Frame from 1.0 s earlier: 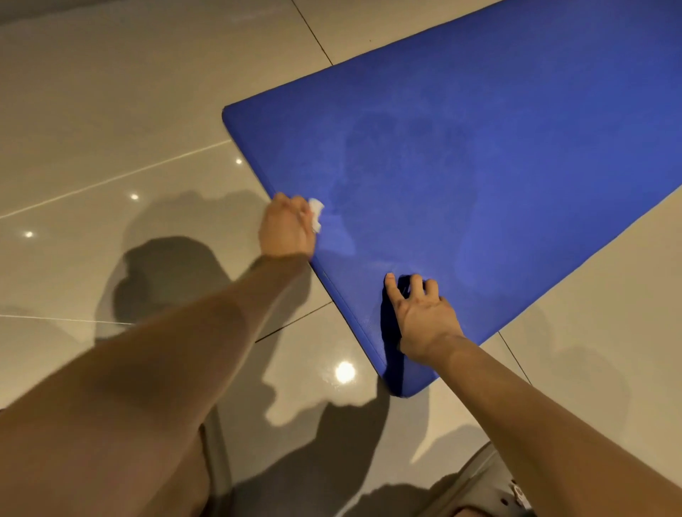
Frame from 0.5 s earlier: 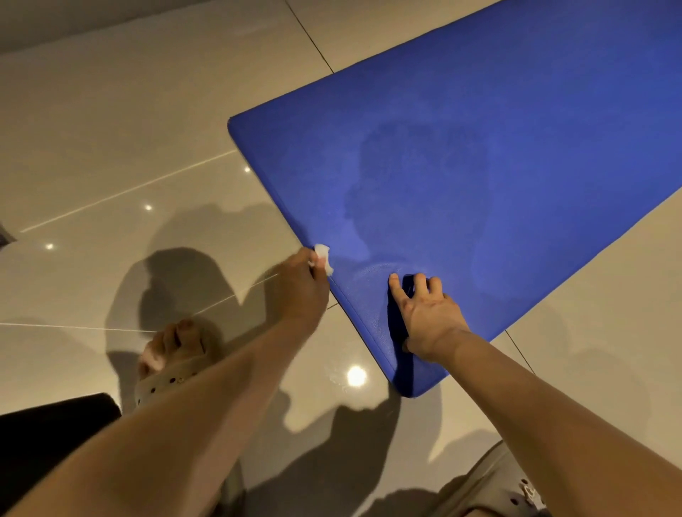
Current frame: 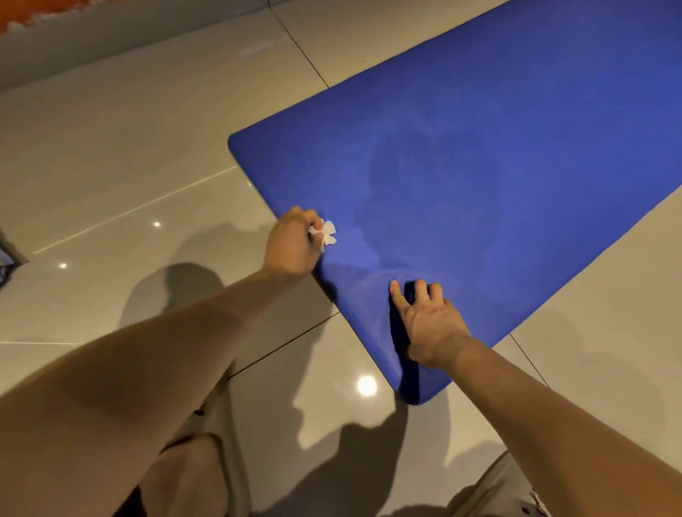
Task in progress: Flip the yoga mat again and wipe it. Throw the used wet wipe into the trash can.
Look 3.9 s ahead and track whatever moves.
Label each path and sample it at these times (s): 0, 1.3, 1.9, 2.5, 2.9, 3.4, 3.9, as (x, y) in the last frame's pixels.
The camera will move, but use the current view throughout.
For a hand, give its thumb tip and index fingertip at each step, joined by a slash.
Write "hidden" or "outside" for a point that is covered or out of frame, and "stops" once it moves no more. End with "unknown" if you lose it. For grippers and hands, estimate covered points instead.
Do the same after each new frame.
crumpled white wet wipe: (325, 233) (348, 285) (374, 324) (411, 366) (374, 252) hidden outside
left hand: (316, 236)/(316, 237) (338, 295)/(344, 294) (366, 326)/(367, 325) (394, 364)/(401, 354) (384, 279)/(358, 235) unknown
right hand: (411, 340)/(396, 275) (407, 340)/(397, 277) (404, 348)/(394, 276) (412, 343)/(411, 338) (390, 266)/(381, 267) unknown

